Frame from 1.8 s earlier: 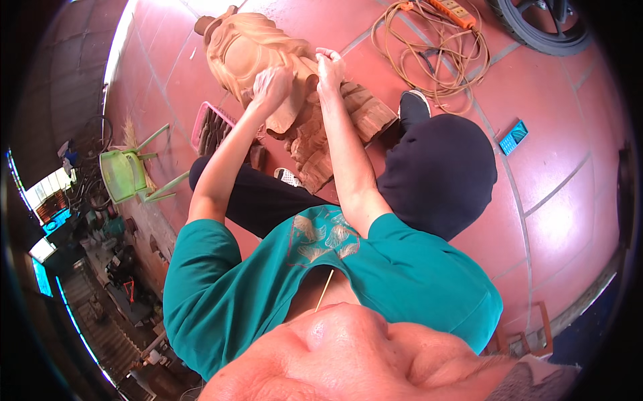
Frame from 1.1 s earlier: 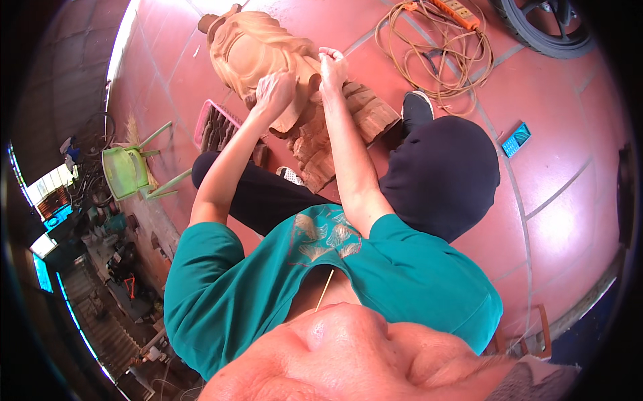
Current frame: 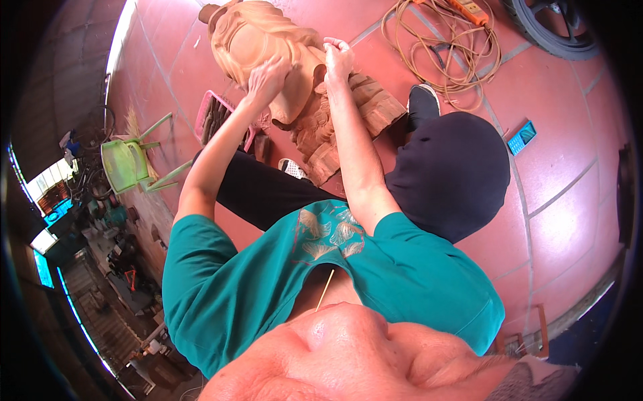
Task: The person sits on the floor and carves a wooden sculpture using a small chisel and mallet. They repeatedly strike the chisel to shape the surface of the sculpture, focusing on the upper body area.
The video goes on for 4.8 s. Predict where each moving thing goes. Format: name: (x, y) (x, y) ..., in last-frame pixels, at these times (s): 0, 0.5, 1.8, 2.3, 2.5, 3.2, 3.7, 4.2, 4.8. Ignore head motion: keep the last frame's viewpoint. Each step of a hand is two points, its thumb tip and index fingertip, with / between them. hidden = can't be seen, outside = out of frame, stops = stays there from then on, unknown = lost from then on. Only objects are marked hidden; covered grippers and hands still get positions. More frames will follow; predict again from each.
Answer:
small metal carving chisel: (271, 74) (257, 94) (273, 80) (269, 79) (272, 65) (274, 61) (271, 75) (275, 50) (273, 43)
left hand: (289, 68)/(285, 68) (277, 87)/(276, 86) (290, 69)/(289, 67) (288, 64)/(285, 67) (289, 54)/(285, 58) (291, 52)/(287, 56) (290, 62)/(287, 64) (293, 43)/(292, 45) (294, 39)/(290, 41)

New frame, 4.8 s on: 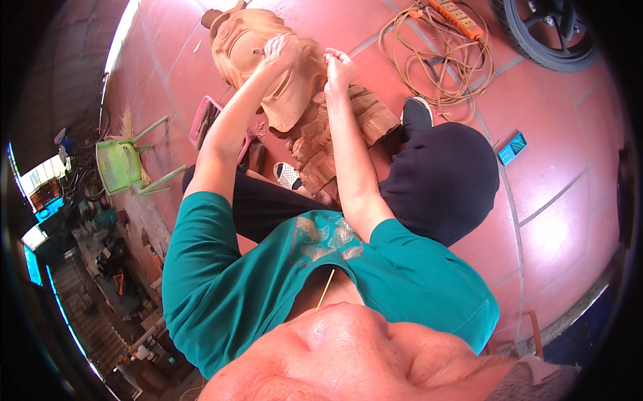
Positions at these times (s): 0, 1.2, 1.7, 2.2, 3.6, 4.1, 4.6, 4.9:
small metal carving chisel: (276, 49) (281, 63) (279, 78) (278, 75) (269, 101) (269, 89) (273, 73) (271, 102)
left hand: (297, 47)/(293, 49) (303, 58)/(300, 60) (302, 69)/(301, 71) (300, 72)/(298, 73) (288, 93)/(290, 92) (290, 84)/(289, 82) (295, 66)/(295, 66) (291, 95)/(291, 93)

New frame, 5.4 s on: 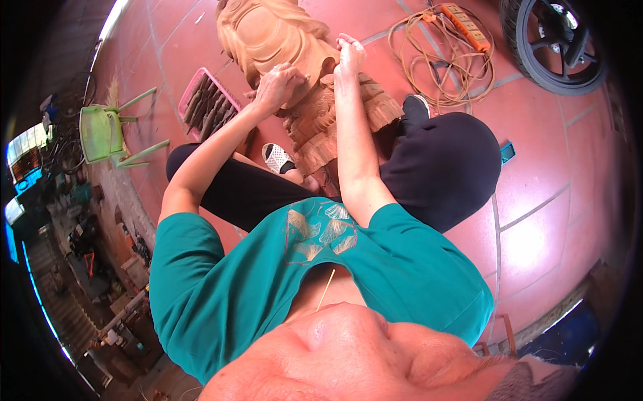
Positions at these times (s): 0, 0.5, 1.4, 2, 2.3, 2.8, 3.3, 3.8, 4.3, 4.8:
small metal carving chisel: (278, 86) (283, 69) (283, 66) (271, 71) (287, 36) (334, 11) (344, 40) (338, 31) (342, 31) (343, 35)
left hand: (300, 76)/(300, 76) (305, 61)/(304, 62) (304, 63)/(304, 63) (285, 68)/(290, 62) (286, 39)/(284, 28) (259, 50)/(254, 45) (274, 57)/(269, 56) (276, 57)/(268, 55) (279, 56)/(271, 55) (280, 68)/(266, 64)
right hand: (340, 40)/(341, 34) (340, 39)/(340, 34) (340, 39)/(341, 33) (338, 38)/(338, 32) (303, 31)/(301, 36) (328, 7)/(328, 12) (324, 45)/(330, 41) (318, 34)/(325, 32) (316, 30)/(323, 28) (319, 36)/(325, 35)

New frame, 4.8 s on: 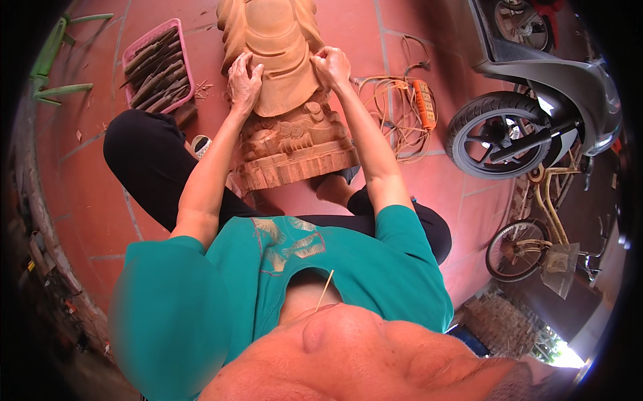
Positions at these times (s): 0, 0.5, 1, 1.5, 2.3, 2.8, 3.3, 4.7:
right hand: (313, 57)/(317, 58) (312, 65)/(317, 65) (312, 57)/(317, 58) (311, 49)/(316, 50) (313, 61)/(313, 59) (314, 49)/(317, 47) stops

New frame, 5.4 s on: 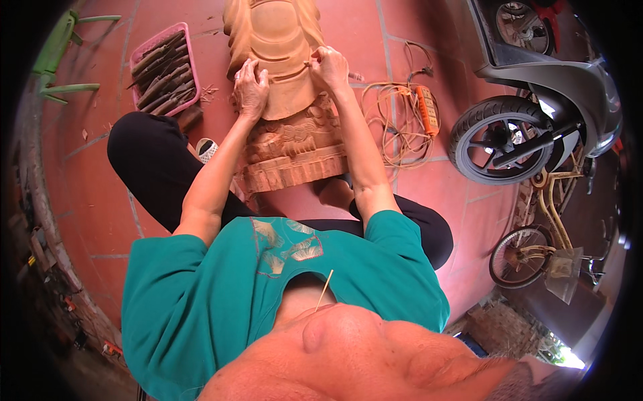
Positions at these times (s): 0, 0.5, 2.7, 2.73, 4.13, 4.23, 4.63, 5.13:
small metal carving chisel: (334, 69) (335, 69) (330, 70) (329, 70) (336, 62) (335, 65) (337, 53) (338, 61)
right hand: (311, 59)/(314, 57) (311, 60)/(314, 61) (313, 66)/(317, 62) (313, 67)/(317, 63) (312, 54)/(313, 56) (310, 58)/(311, 59) (314, 46)/(315, 47) (315, 54)/(314, 54)

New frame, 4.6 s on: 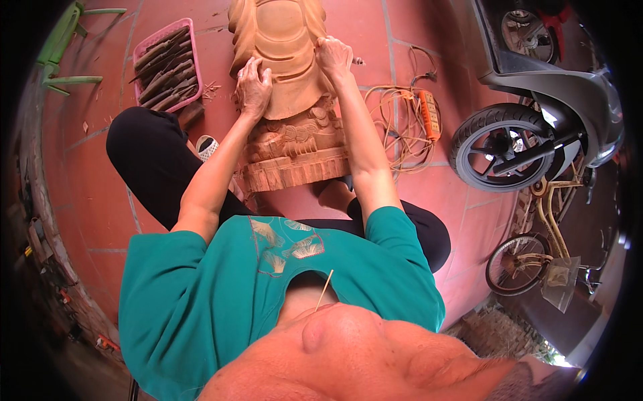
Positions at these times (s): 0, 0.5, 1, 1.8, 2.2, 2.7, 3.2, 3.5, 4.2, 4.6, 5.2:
small metal carving chisel: (340, 54) (340, 62) (339, 67) (334, 59) (349, 56) (349, 57) (360, 56) (342, 52) (342, 56) (346, 63) (338, 47)
right hand: (316, 46)/(317, 48) (317, 54)/(316, 54) (315, 60)/(317, 59) (318, 41)/(322, 44) (330, 52)/(328, 55) (326, 50)/(327, 52) (338, 51)/(337, 52) (327, 45)/(325, 41) (328, 51)/(327, 48) (329, 55)/(333, 54) (318, 44)/(317, 47)

